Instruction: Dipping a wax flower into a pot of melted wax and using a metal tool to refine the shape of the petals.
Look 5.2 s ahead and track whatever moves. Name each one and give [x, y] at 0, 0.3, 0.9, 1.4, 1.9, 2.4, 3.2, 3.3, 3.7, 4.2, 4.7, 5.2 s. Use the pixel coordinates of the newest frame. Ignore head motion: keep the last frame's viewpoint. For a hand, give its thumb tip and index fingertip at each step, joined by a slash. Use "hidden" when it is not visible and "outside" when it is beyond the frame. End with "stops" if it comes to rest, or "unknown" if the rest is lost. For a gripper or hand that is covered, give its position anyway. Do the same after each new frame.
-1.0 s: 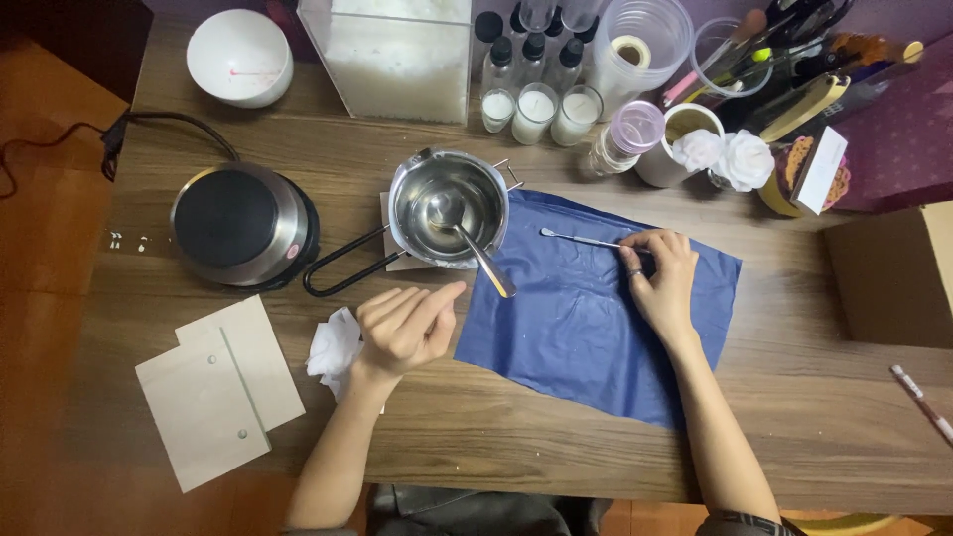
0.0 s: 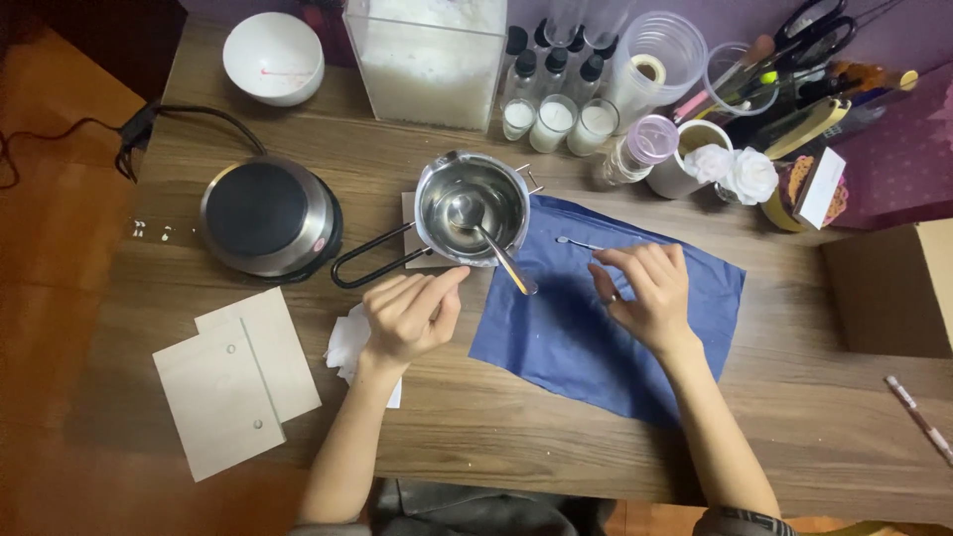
metal spoon: [493, 246] [493, 246] [493, 246] [493, 246] [493, 246] [496, 239] [495, 238] [494, 237] [499, 232] [493, 234] [565, 246] [641, 338]
left hand: [447, 278]/[466, 274] [444, 276]/[465, 274] [441, 272]/[462, 270] [442, 275]/[461, 271] [436, 278]/[456, 273] [402, 273]/[424, 265] [404, 273]/[424, 265] [404, 273]/[424, 267] [403, 273]/[422, 267] [401, 273]/[420, 266] [430, 283]/[447, 277] [506, 321]/[521, 319]
right hand: [595, 267]/[596, 254] [610, 254]/[616, 250] [605, 245]/[613, 247] [603, 248]/[610, 246] [580, 271]/[589, 251] [508, 260]/[508, 244] [534, 236]/[515, 239] [533, 234]/[515, 237] [538, 229]/[520, 233] [538, 228]/[519, 231] [629, 247]/[607, 245] [703, 349]/[675, 341]

